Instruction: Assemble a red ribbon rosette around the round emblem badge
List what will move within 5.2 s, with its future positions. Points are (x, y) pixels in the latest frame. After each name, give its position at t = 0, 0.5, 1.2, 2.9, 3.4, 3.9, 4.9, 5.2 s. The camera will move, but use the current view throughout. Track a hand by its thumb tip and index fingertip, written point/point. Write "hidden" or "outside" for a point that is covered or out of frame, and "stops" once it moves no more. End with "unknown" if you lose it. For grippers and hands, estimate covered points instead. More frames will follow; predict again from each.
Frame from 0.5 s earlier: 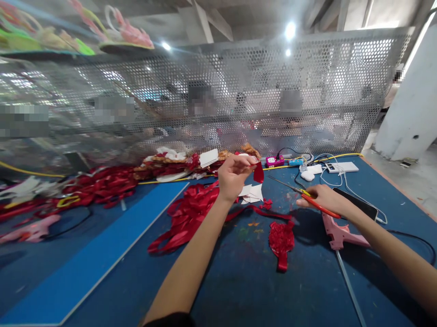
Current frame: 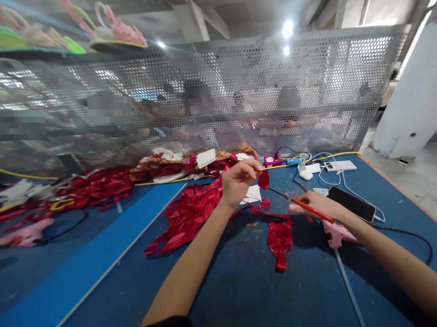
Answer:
pink hot glue gun: (336, 233) (336, 233) (336, 233) (336, 233) (336, 233) (336, 233) (345, 211) (338, 218)
red and yellow handled scissors: (299, 203) (300, 203) (296, 184) (292, 186) stops
long red satin ribbon: (264, 176) (273, 188) (267, 213) (248, 196) (256, 198) stops
short red ribbon strip: (264, 182) (269, 188) (275, 196) (304, 228) stops
left hand: (263, 173)/(254, 180) (274, 187)/(263, 201) (282, 186)/(270, 182) (245, 198)/(241, 198) (246, 194)/(243, 194) (291, 213)/(288, 213) (294, 209)/(291, 208) (298, 215)/(293, 209)
right hand: (286, 210)/(304, 216) (285, 204)/(309, 225) (296, 195)/(293, 184) unknown

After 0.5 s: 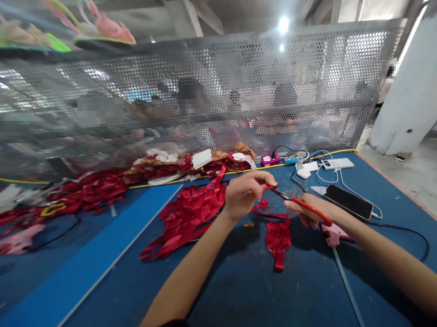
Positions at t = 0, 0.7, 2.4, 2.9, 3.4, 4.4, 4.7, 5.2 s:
pink hot glue gun: (334, 233) (334, 233) (334, 233) (334, 233) (334, 233) (340, 206) (333, 212) (324, 217)
red and yellow handled scissors: (298, 203) (293, 183) (290, 185) stops
long red satin ribbon: (269, 188) (263, 214) (245, 196) (254, 197) stops
short red ribbon strip: (266, 188) (273, 196) (302, 227) stops
left hand: (270, 188)/(259, 202) (279, 186)/(266, 182) (242, 198)/(238, 198) (244, 194)/(240, 195) (289, 213)/(286, 213) (292, 208)/(289, 207) (296, 214)/(291, 208) (296, 214)/(290, 208)
right hand: (282, 204)/(307, 225) (294, 194)/(291, 183) unknown

